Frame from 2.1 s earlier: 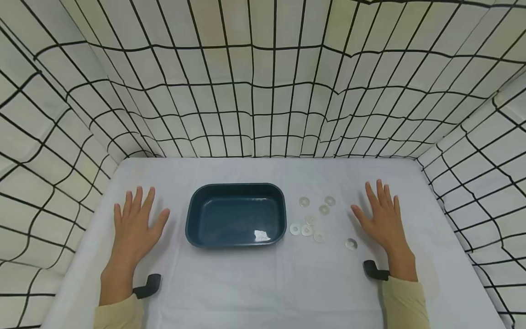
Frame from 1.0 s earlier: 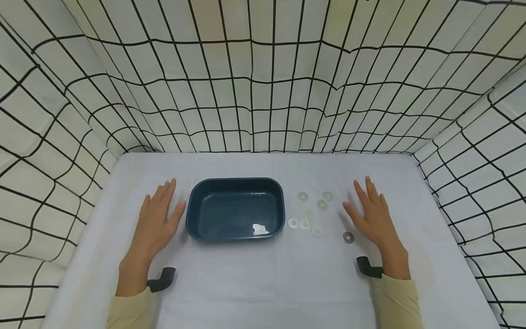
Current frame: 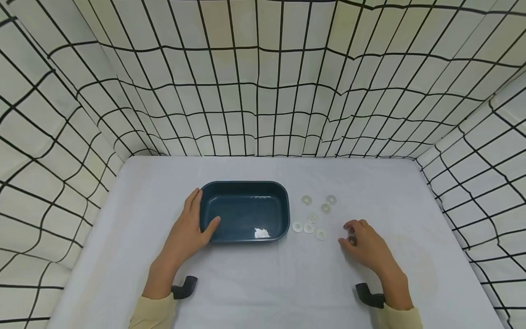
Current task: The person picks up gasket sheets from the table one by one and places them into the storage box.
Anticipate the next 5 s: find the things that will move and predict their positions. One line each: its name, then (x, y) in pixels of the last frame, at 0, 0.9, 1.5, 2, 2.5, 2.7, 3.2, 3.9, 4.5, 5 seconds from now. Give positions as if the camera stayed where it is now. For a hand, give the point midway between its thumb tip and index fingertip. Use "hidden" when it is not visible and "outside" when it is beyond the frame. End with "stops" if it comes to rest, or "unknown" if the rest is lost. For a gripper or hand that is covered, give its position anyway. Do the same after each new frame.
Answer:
metal ring washer: (353, 240) (351, 243) (351, 244) (349, 243) (341, 237) (336, 233) (311, 219) (277, 209) (262, 206) (259, 215)
right hand: (333, 235) (339, 244) (339, 246) (338, 246) (330, 238) (325, 234) (299, 222) (268, 211) (253, 207) (265, 204)

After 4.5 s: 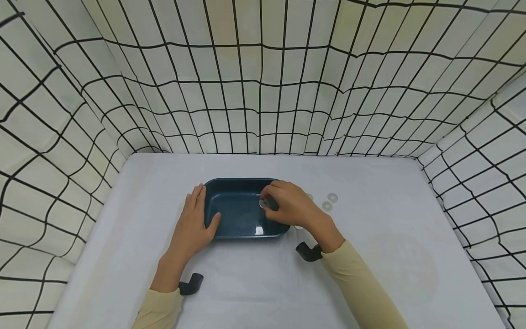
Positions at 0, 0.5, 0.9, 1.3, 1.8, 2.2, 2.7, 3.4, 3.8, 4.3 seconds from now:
metal ring washer: (322, 232) (322, 232) (322, 232) (322, 232) (322, 232) (322, 233) (320, 234) (321, 235) (315, 232) (304, 215)
right hand: (255, 204) (267, 201) (285, 207) (301, 220) (310, 233) (312, 235) (314, 238) (313, 237) (305, 233) (293, 218)

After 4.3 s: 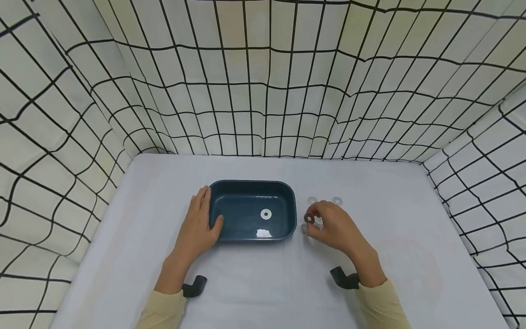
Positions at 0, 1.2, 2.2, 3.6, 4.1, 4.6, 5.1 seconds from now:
metal ring washer: (309, 218) (281, 198) (276, 206) stops
right hand: (298, 221) (272, 199) (284, 196) (304, 230) stops

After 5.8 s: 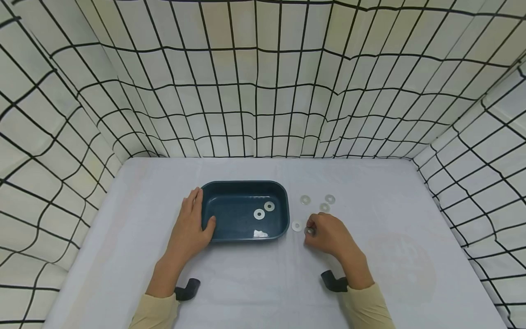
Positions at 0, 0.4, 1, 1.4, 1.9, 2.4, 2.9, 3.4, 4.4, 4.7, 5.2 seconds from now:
metal ring washer: (310, 230) (310, 229) (307, 224) (306, 222) (297, 218) (295, 209) (281, 205) (277, 205) (271, 221) stops
right hand: (298, 231) (298, 229) (297, 224) (296, 222) (287, 220) (284, 211) (272, 206) (265, 206) (277, 208) (284, 210) (284, 221)

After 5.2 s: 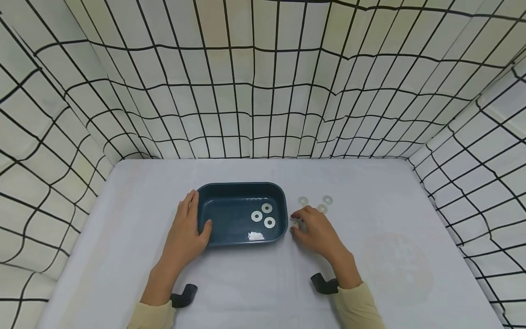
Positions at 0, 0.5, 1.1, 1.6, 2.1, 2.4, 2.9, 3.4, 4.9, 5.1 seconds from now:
metal ring washer: (294, 228) (294, 228) (294, 228) (294, 229) (298, 231) (301, 228) (301, 214) (295, 211) (258, 195) (254, 195)
right hand: (282, 223) (283, 225) (287, 228) (290, 232) (289, 233) (290, 228) (290, 216) (284, 212) (248, 198) (244, 197)

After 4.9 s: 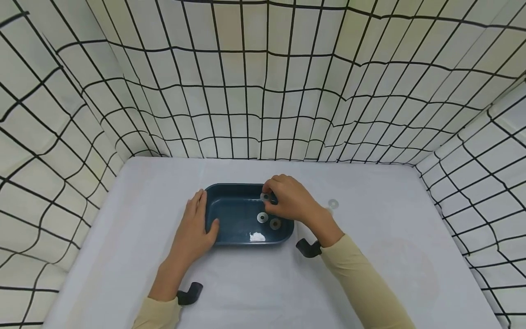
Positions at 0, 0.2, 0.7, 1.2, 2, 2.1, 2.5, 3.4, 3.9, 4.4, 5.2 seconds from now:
metal ring washer: (265, 196) (261, 196) (256, 207) stops
right hand: (255, 199) (252, 198) (246, 194) (259, 193) (293, 209) (295, 211) (301, 222) (305, 224) stops

